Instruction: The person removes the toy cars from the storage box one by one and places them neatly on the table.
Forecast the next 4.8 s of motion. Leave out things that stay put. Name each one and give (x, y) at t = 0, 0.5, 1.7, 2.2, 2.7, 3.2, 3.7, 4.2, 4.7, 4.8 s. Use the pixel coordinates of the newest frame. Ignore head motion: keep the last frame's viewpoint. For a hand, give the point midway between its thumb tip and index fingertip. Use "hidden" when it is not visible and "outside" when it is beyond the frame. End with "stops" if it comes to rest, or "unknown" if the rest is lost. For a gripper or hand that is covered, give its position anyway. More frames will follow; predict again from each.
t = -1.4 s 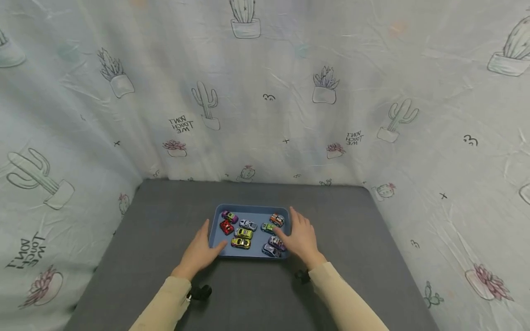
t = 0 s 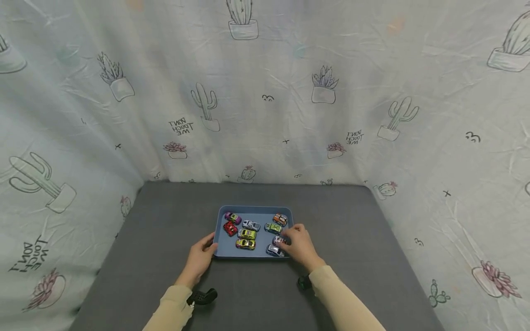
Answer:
purple and white toy car: (279, 241) (279, 241) (311, 214) (319, 215) stops
right hand: (276, 242) (276, 243) (307, 215) (317, 216) (316, 216) (316, 220) (313, 218) (283, 227) (271, 242) (271, 243)

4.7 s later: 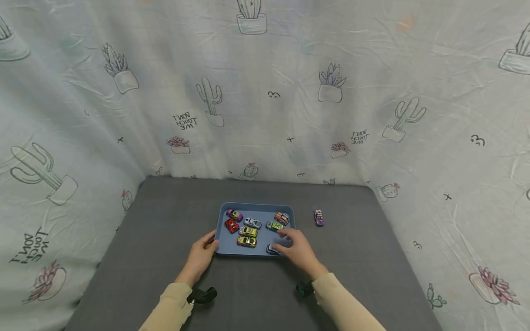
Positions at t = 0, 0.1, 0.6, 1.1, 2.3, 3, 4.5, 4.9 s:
silver and lavender toy car: (274, 249) (274, 249) (275, 249) (275, 249) (277, 239) (307, 223) (327, 215) (327, 218)
right hand: (272, 241) (272, 242) (271, 247) (270, 251) (273, 242) (304, 225) (328, 216) (330, 218)

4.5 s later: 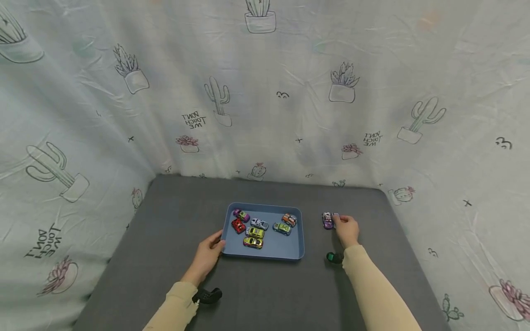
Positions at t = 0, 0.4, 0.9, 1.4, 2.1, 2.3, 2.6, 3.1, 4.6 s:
green toy car: (282, 228) (282, 228) (282, 228) (282, 228) (282, 228) (282, 228) (282, 228) (283, 229) (307, 223)
right hand: (337, 219) (338, 221) (340, 218) (326, 210) (295, 217) (288, 220) (281, 224) (277, 230) (303, 225)

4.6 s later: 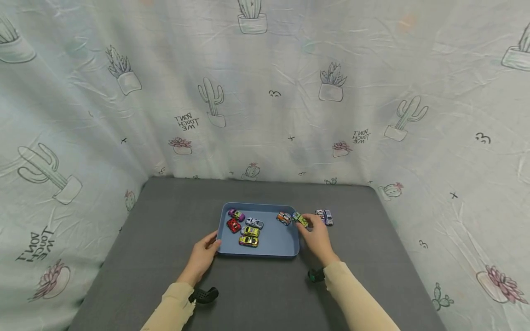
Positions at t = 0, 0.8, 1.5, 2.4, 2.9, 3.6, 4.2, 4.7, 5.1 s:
green toy car: (301, 220) (338, 220) stops
right hand: (297, 222) (336, 222) (338, 218) (339, 222) (341, 220) (322, 216) (293, 214) (281, 215) (281, 218)

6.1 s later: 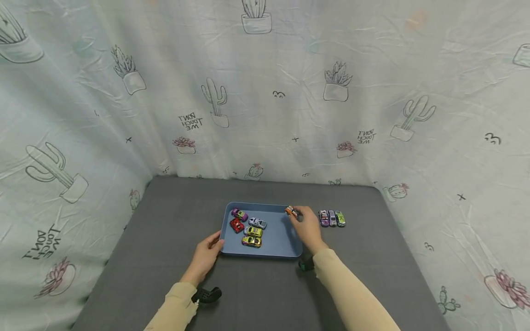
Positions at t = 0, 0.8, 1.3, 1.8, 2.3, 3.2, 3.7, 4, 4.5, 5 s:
orange and white toy car: (292, 212) (313, 215) (337, 216) (351, 216) stops
right hand: (289, 214) (310, 216) (335, 216) (351, 217) (351, 217) (353, 221) (355, 222) (357, 221) (330, 216) (293, 222)

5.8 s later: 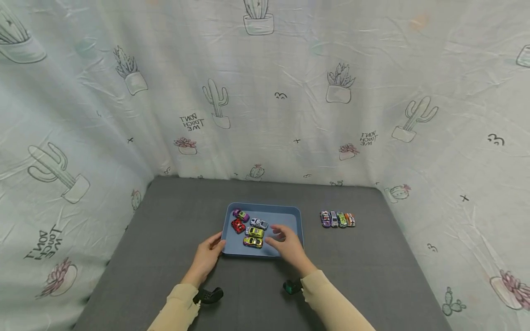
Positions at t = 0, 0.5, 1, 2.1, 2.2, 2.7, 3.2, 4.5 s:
yellow and black toy car: (253, 243) (253, 243) (253, 242) (258, 238) (261, 236) (290, 221) (338, 216) (360, 219)
right hand: (265, 235) (256, 241) (255, 246) (259, 244) (263, 242) (292, 229) (337, 225) (363, 227)

